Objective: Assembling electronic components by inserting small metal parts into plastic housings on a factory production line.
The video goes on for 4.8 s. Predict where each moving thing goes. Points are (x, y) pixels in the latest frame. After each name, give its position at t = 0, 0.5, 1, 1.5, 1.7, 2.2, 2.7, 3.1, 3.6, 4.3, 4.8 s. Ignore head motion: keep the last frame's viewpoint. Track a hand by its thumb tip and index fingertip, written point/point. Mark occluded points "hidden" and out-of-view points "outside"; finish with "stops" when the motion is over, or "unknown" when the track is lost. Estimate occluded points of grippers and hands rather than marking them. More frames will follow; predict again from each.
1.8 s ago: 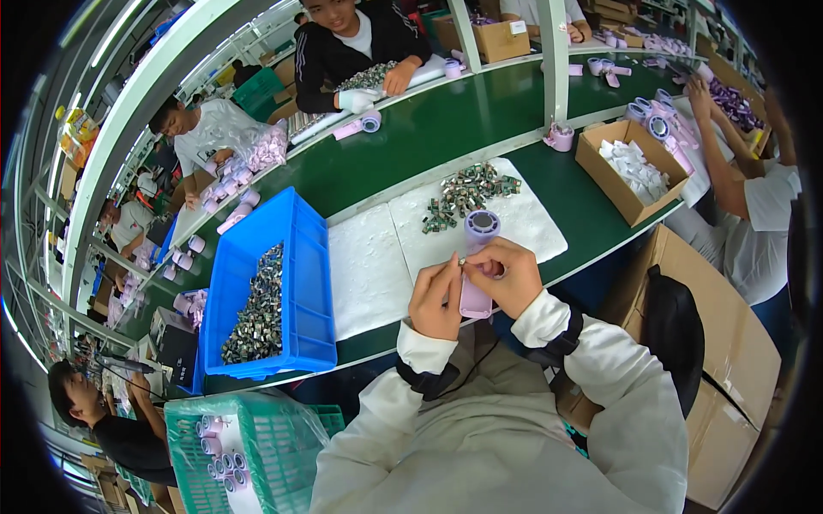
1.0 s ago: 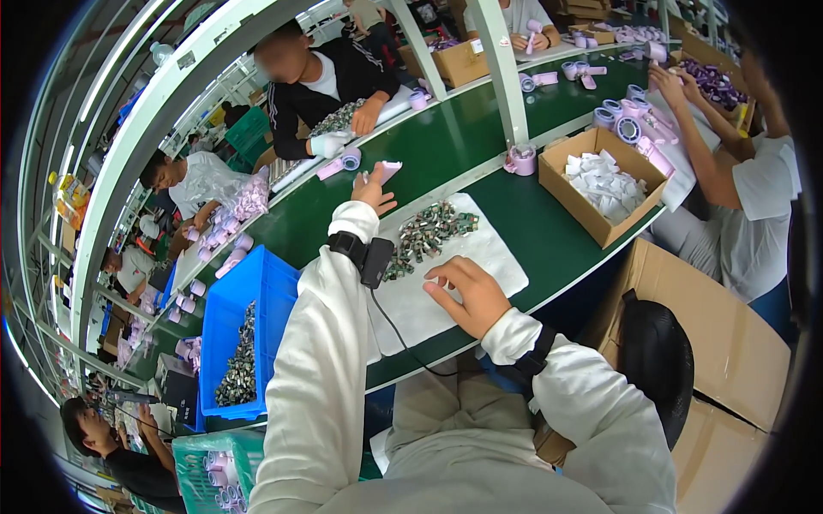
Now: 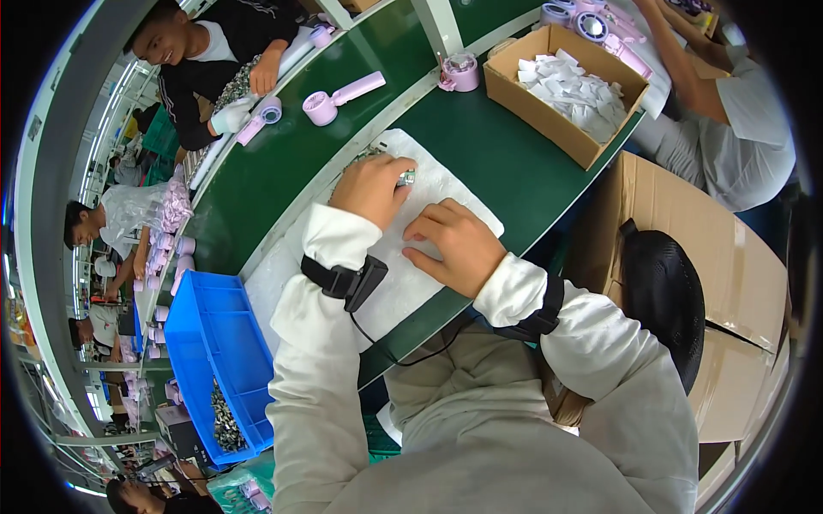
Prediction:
small green circuit board: (406, 177) hidden hidden hidden hidden hidden hidden hidden hidden hidden (416, 218)
left hand: (406, 190)/(412, 167) (408, 199)/(403, 205) (456, 192)/(445, 191) (447, 209)/(436, 205) (441, 212)/(431, 209) (435, 209)/(426, 210) (430, 211)/(421, 213) (428, 195)/(424, 150) (452, 221)/(450, 184) (445, 225)/(448, 200) (422, 256)/(437, 256)
right hand: (412, 254)/(414, 238) (440, 238)/(434, 221) (468, 196)/(467, 162) (464, 207)/(461, 180) (457, 209)/(453, 189) (448, 205)/(451, 201) (445, 208)/(448, 203) (444, 226)/(446, 217) (439, 242)/(425, 214) (420, 233)/(415, 207) (422, 239)/(427, 226)

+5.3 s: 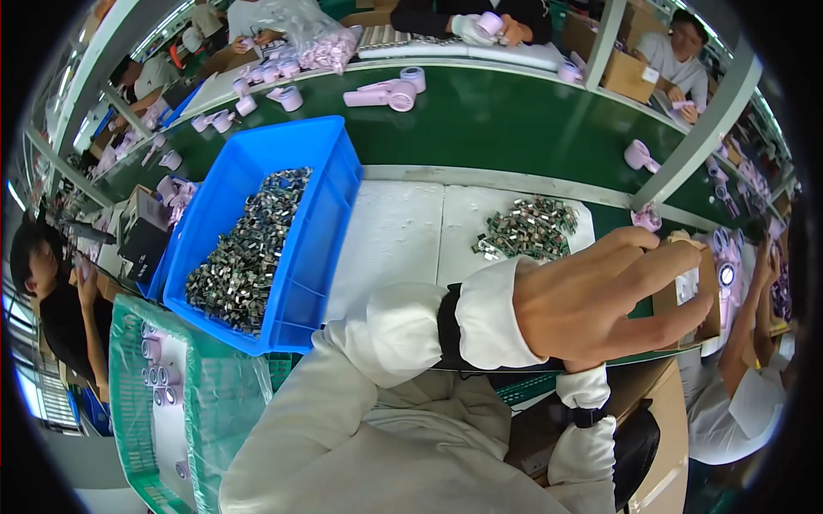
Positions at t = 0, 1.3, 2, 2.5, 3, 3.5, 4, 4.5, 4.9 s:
pink handheld fan housing: (382, 95) (382, 95) (445, 94) (377, 227) (384, 301) (399, 294) (408, 294) (411, 275) (411, 271)
small green circuit board: hidden hidden hidden hidden (373, 329) (394, 331) (386, 279) (397, 275) (380, 277)
left hand: (657, 318)/(694, 291) (406, 331)/(409, 308) (407, 323)/(409, 298) (408, 325)/(402, 303) (383, 337)/(378, 318) (400, 339)/(403, 319) (390, 293)/(391, 270) (393, 294)/(392, 270) (379, 291)/(377, 269)
right hand: (555, 309)/(556, 303) (440, 263)/(449, 256) (441, 111)/(434, 101) (455, 232)/(427, 212) (449, 312)/(425, 291) (423, 302)/(413, 293) (421, 283)/(424, 279) (423, 279)/(419, 267) (410, 278)/(402, 269)

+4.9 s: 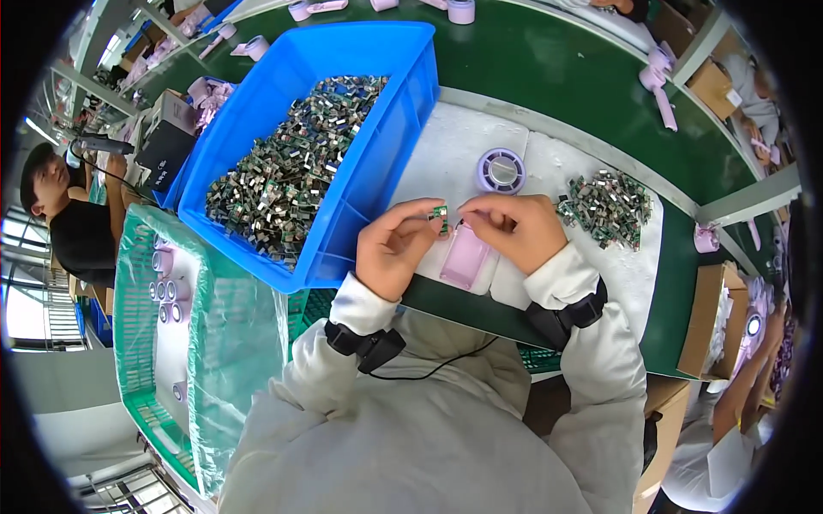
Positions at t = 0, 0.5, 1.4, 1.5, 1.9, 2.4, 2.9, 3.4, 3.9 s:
pink handheld fan housing: (481, 218) (470, 217) (472, 234) (473, 234) (472, 236) (472, 239) (474, 240) (472, 249) (478, 233)
small green circuit board: (440, 216) (439, 213) (451, 228) (449, 227) (452, 238) (445, 217) (459, 225) (465, 227) (454, 224)
left hand: (436, 232)/(437, 206) (433, 230)/(436, 202) (462, 243)/(460, 217) (462, 241)/(459, 218) (464, 250)/(464, 226) (455, 226)/(457, 201) (455, 235)/(465, 208) (458, 238)/(467, 212) (444, 238)/(451, 215)
right hand: (474, 224)/(466, 212) (470, 231)/(462, 218) (482, 229)/(481, 224) (482, 230)/(482, 224) (479, 227)/(481, 223) (481, 237)/(482, 227) (482, 235)/(483, 226) (483, 236)/(486, 230) (470, 238)/(471, 224)

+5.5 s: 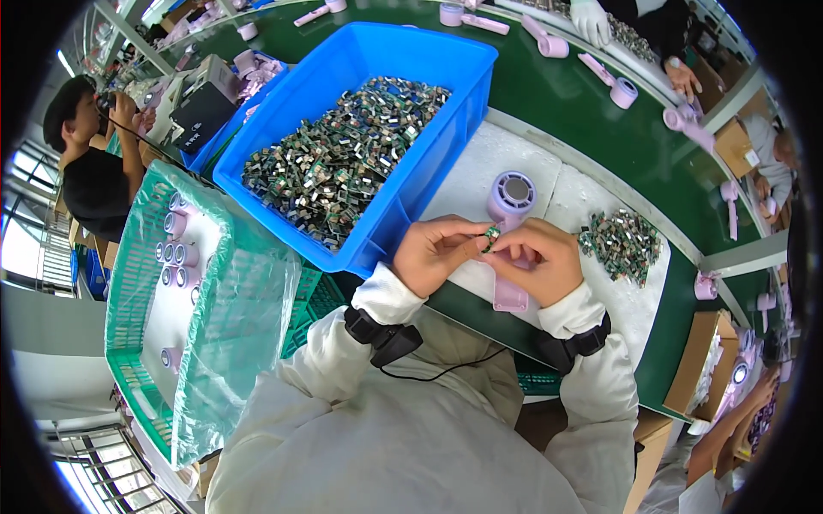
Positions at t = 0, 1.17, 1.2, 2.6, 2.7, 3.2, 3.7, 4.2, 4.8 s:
pink handheld fan housing: (512, 238) (520, 244) (515, 239) (518, 239) (519, 241) (572, 208) (682, 167) (706, 206) (706, 206)
pink handheld fan housing: (545, 39) (545, 39) (545, 39) (545, 39) (545, 39) (545, 39) (545, 39) (615, 40) (608, 34)
small green circuit board: (492, 235) (512, 239) (507, 235) (509, 230) (510, 230) hidden hidden hidden hidden
small green circuit board: hidden hidden hidden hidden hidden hidden hidden (532, 229) (503, 234)
left hand: (478, 246)/(490, 228) (501, 251)/(509, 231) (497, 250)/(506, 230) (498, 255)/(509, 226) (500, 258)/(510, 228) (506, 266)/(508, 221) (581, 272)/(598, 244) (527, 249)/(541, 229) (494, 246)/(503, 222)
right hand: (493, 260)/(498, 244) (522, 242)/(522, 235) (521, 241)/(521, 234) (520, 246)/(523, 239) (522, 247)/(526, 240) (593, 197)/(582, 191) (691, 153)/(693, 154) (622, 101)/(642, 93) (659, 186)/(673, 139)

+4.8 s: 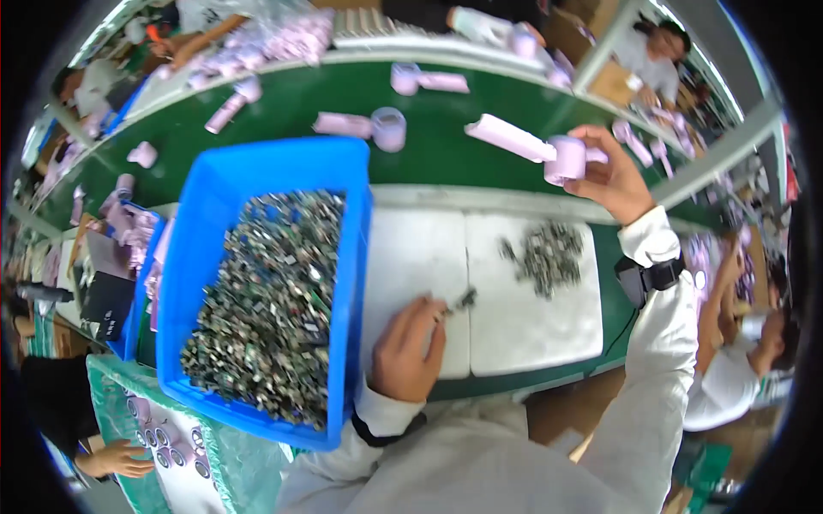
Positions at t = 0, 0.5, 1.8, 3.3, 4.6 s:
pink handheld fan housing: (534, 148) (501, 345) (519, 357) (503, 367) (512, 355)
small green circuit board: (444, 312) (428, 312) (485, 374) (493, 348) (488, 363)
left hand: (440, 325)/(440, 303) (420, 324)/(425, 307) (481, 388)/(487, 364) (487, 357)/(490, 347) (473, 372)/(486, 358)
right hand: (572, 193)/(573, 138) (536, 344)/(534, 320) (499, 364)/(496, 354) (498, 345)/(502, 335) (501, 366)/(503, 355)

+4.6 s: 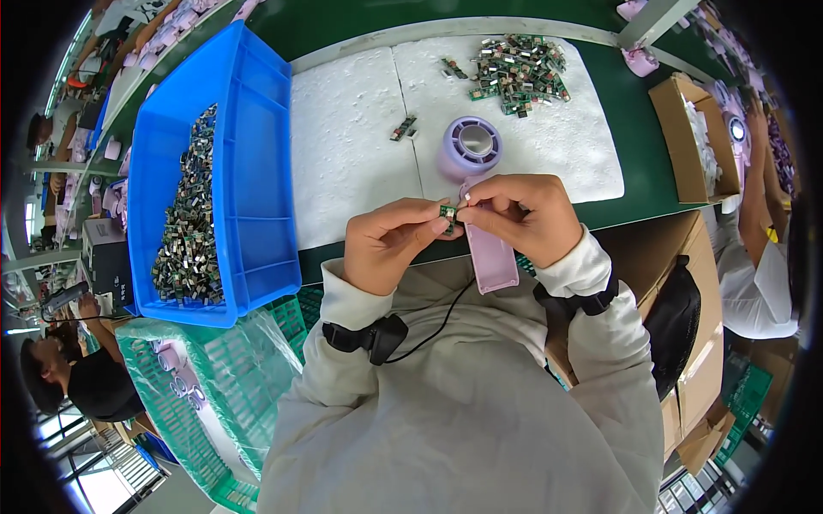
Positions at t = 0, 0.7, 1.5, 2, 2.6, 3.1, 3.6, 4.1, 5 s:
pink handheld fan housing: (481, 199) (470, 191) (469, 196) (491, 174) (457, 10) outside stops
pink handheld fan housing: outside outside outside outside outside outside outside (434, 180) (450, 195)
small green circuit board: (449, 213) (442, 195) (447, 203) (469, 171) outside hidden hidden hidden hidden
small green circuit board: (404, 128) (404, 128) (404, 128) (404, 128) (393, 179) (371, 195) (358, 200) (399, 222) (409, 215)
left hand: (433, 229)/(442, 206) (432, 211)/(433, 186) (431, 224)/(441, 197) (424, 181)/(416, 142) (385, 193)/(384, 180) (379, 210)/(374, 192) (364, 214)/(350, 191) (399, 231)/(390, 204) (423, 235)/(417, 206)
right hand: (470, 216)/(469, 201) (473, 200)/(464, 187) (469, 218)/(462, 206) (494, 188)/(490, 181) outside outside outside (503, 175)/(468, 125) (435, 199)/(438, 183)

